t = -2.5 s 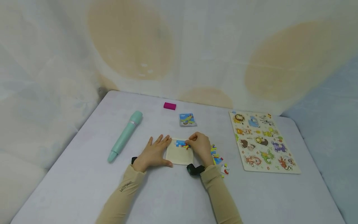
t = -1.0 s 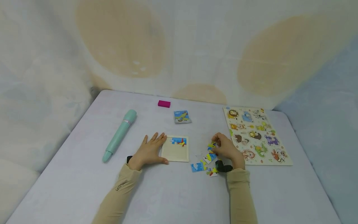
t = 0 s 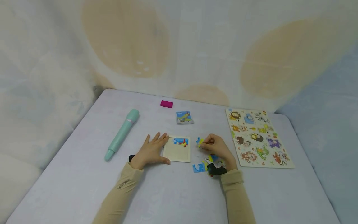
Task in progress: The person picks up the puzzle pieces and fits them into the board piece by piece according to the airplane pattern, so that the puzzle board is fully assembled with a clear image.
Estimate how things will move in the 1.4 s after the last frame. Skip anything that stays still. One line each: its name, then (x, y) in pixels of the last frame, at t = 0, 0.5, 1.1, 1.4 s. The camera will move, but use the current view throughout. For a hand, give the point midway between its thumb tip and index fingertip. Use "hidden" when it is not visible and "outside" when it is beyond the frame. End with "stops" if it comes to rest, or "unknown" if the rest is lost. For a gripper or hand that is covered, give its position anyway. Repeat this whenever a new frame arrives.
yellow and blue airplane body puzzle piece: (200, 142) (185, 146) (177, 148) (177, 148)
right hand: (202, 144) (187, 142) (180, 146) (180, 145)

